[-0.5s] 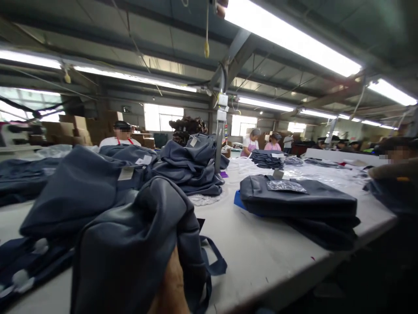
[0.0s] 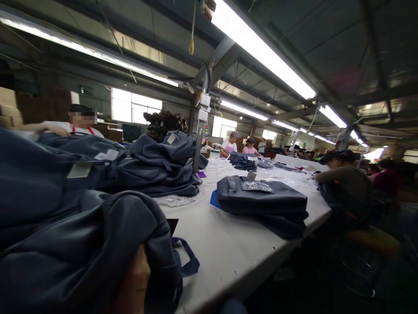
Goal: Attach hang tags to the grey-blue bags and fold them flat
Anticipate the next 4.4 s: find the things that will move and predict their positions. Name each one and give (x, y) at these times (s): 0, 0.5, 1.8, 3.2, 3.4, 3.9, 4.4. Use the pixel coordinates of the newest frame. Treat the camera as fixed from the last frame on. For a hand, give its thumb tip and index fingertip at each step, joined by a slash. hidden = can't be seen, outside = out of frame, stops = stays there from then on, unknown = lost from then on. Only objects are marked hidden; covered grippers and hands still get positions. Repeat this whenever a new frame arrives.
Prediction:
grey-blue duffel bag: hidden (159, 239) (177, 233) (153, 253) (154, 249) (158, 249) (154, 254)

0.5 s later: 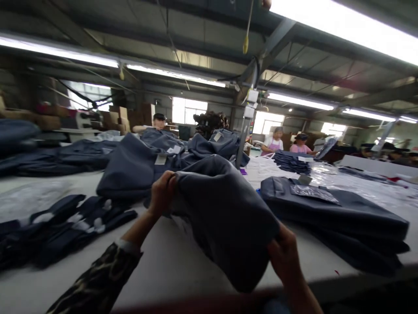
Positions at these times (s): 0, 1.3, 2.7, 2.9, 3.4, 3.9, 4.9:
grey-blue duffel bag: (222, 218) (236, 217) (210, 229) (210, 227) (213, 228) (209, 231) (210, 237)
left hand: (179, 176)/(178, 176) (233, 209)/(222, 200) (258, 266)/(258, 256) (258, 281)/(269, 260) (258, 285)/(270, 263) (256, 288)/(269, 266) (220, 294)/(237, 267)
right hand: (260, 229)/(263, 238) (286, 211)/(290, 214) (282, 256)/(274, 253) (290, 273)/(279, 261) (272, 226)/(270, 221) (276, 225)/(279, 235) (261, 250)/(256, 235)

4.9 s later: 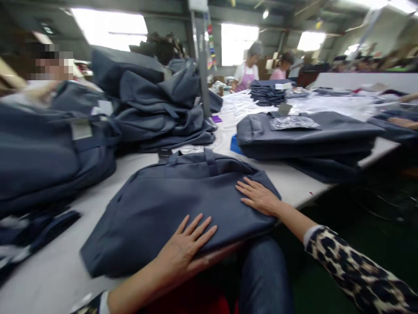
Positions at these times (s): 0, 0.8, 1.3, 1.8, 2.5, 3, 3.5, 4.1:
grey-blue duffel bag: (183, 209) (195, 193) (204, 199) (195, 216) (187, 206) (183, 207) (177, 206) (184, 207)
bunch of paper hang tags: (165, 155) (165, 155) (165, 155) (165, 155) (165, 155) (165, 155) (148, 158) (172, 186)
left hand: (206, 258)/(218, 229) (182, 257)/(179, 228) (152, 249)/(162, 232) (175, 256)/(180, 229) (190, 184)/(191, 181) (143, 172)/(139, 168) (140, 173)/(144, 169) (151, 177)/(156, 174)
right hand: (243, 200)/(236, 187) (204, 242)/(188, 220) (209, 233)/(191, 220) (189, 257)/(174, 251) (191, 166)/(199, 160) (193, 166)/(196, 158) (182, 179)/(182, 182) (202, 165)/(204, 160)

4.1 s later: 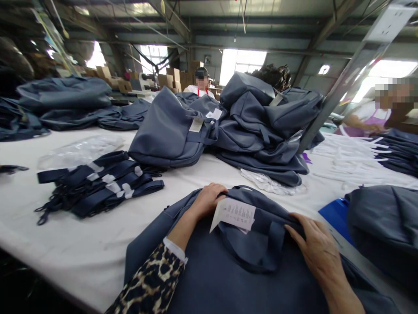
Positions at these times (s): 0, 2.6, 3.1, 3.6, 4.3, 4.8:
grey-blue duffel bag: (242, 262) (243, 258) (241, 269) (239, 279) (242, 299) (247, 293)
bunch of paper hang tags: (234, 215) (212, 219) stops
left hand: (225, 196)/(230, 195) (206, 223)/(202, 223) unknown
right hand: (289, 225)/(290, 215) (317, 272)/(310, 269) (305, 260)/(318, 271) (302, 249)/(314, 270) (288, 228)/(292, 230) (303, 293)/(298, 254)

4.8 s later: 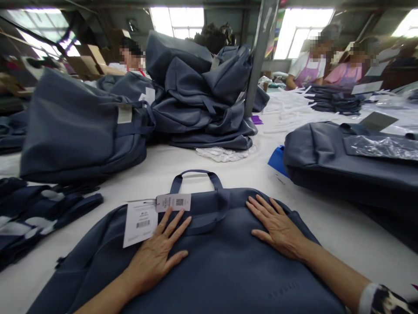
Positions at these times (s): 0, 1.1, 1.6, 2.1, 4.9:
grey-blue duffel bag: (206, 257) (200, 242) (209, 231) (205, 234) (169, 287)
left hand: (185, 248)/(190, 219) (263, 202)/(260, 196) (270, 204)/(263, 201) (253, 191)/(252, 183) outside
right hand: (253, 233)/(247, 205) (293, 205)/(287, 200) (274, 213)/(277, 207) (267, 201)/(271, 205) unknown

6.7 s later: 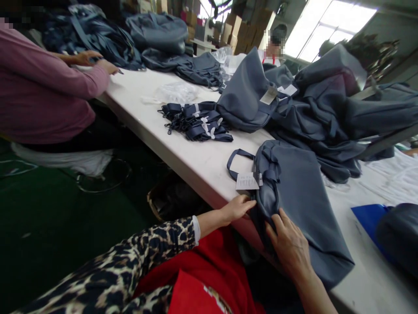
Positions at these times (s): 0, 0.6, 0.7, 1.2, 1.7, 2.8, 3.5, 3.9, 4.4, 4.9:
grey-blue duffel bag: (297, 205) (299, 205) (301, 207) (300, 209) (300, 212) (305, 214) (305, 214) (305, 214) (309, 215) (310, 215)
bunch of paper hang tags: (248, 181) (248, 181) (248, 181) (248, 181) (248, 181) (261, 176) (282, 168) (293, 173) (290, 173) (287, 177)
left hand: (258, 202)/(259, 205) (260, 225)/(268, 218) (265, 232)/(270, 220) (263, 228)/(270, 226) (257, 206)/(253, 197) (258, 178)/(254, 178) (266, 166)/(261, 165) (275, 166)/(267, 162) (276, 166)/(269, 162) (272, 172)/(268, 167)
right hand: (271, 223)/(272, 222) (285, 223)/(282, 217) (280, 225)/(277, 217) (274, 231)/(265, 221) (268, 232)/(261, 223) (261, 188)/(254, 181) (284, 180)/(275, 181) unknown

